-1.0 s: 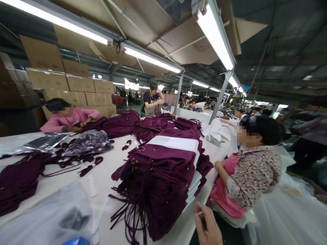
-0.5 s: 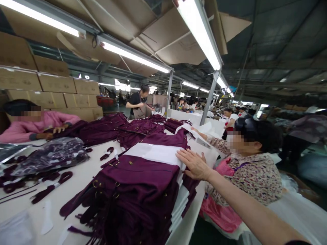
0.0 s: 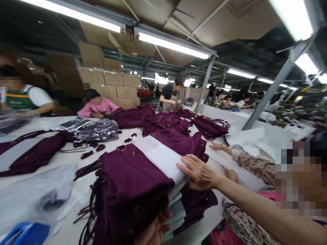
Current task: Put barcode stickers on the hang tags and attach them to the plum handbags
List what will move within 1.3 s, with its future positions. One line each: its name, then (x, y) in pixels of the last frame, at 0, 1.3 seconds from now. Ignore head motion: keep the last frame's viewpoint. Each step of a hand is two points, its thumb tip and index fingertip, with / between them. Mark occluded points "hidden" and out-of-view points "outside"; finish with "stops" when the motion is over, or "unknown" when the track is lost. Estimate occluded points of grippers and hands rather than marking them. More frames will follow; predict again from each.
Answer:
right hand: (189, 180)/(176, 165) (181, 178)/(169, 168)

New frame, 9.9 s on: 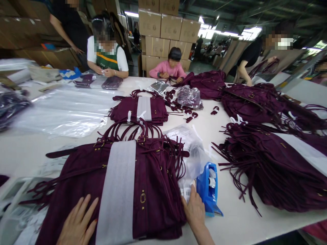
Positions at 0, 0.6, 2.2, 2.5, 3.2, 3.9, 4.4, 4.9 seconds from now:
stack of plum handbags with white bands: (119, 189) (132, 186) (132, 156) stops
left hand: (93, 221)/(95, 203) (62, 226)/(57, 206) (36, 244)/(41, 225) (21, 177)/(29, 173) (59, 161)/(58, 164) (31, 154)/(36, 160) (67, 165)/(63, 167) (30, 156)/(33, 157)
right hand: (186, 194)/(192, 185) (173, 191)/(171, 190) unknown

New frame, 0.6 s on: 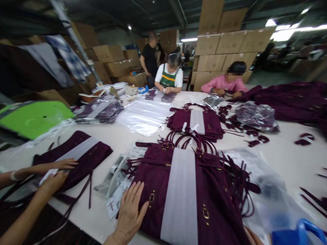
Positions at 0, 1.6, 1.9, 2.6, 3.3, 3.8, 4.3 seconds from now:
stack of plum handbags with white bands: (181, 194) (184, 164) stops
left hand: (143, 200)/(142, 183) (129, 204)/(127, 191) (124, 154)/(127, 152) (137, 150)/(135, 151) (130, 141)/(130, 145) (141, 154)/(139, 155) (126, 141)/(126, 142)

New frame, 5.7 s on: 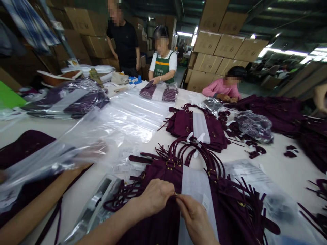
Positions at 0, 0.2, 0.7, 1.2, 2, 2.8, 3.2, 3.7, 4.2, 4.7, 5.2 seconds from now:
white hang tag: (205, 203) hidden hidden hidden (190, 197) (176, 189) (174, 188) (175, 190) (173, 192) (173, 188) (174, 187)
left hand: (172, 191)/(171, 196) (164, 164)/(166, 167) (165, 164)/(172, 161) (166, 165)/(173, 162) (160, 164)/(161, 169) (171, 174)/(170, 178) (170, 173)/(169, 176) (170, 175)/(172, 178) (169, 174)/(170, 179) (169, 173)/(170, 177) (170, 170)/(171, 177)
right hand: (181, 198)/(176, 196) (185, 175)/(182, 179) (185, 169)/(183, 173) (174, 166)/(172, 169) (182, 186)/(182, 181) (176, 176)/(173, 174) (175, 174)/(172, 174) (173, 173)/(171, 175) (171, 170)/(169, 171) (172, 169)/(175, 167) (173, 169)/(175, 168)

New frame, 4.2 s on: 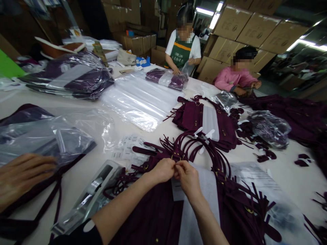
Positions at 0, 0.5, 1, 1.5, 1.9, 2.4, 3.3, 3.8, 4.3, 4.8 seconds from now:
white hang tag: (177, 189) (178, 185) (179, 184) (179, 185) (180, 185) (181, 182) (181, 178) (180, 177) (181, 174) (181, 174)
left hand: (174, 169)/(174, 174) (174, 168)/(175, 172) (176, 166)/(176, 173) (176, 167)/(176, 173) (174, 167)/(175, 171) (173, 165)/(173, 168) (178, 170)/(182, 172) (179, 170)/(182, 172) (176, 170)/(180, 174) (176, 171)/(177, 178)
right hand: (177, 165)/(175, 167) (179, 166)/(182, 163) (180, 165)/(181, 164) (179, 166)/(179, 165) (181, 169)/(181, 168) (185, 177)/(184, 174) (184, 174)/(186, 171) (184, 168)/(185, 169) (183, 170)/(181, 170) (181, 170)/(179, 172)

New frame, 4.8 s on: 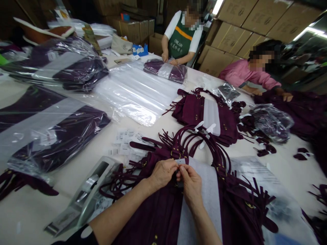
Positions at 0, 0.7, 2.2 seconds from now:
left hand: (175, 167)/(177, 174) (172, 168)/(174, 173) (176, 172)/(179, 159)
right hand: (180, 166)/(178, 168) (177, 166)/(175, 169) (158, 188)/(156, 194)

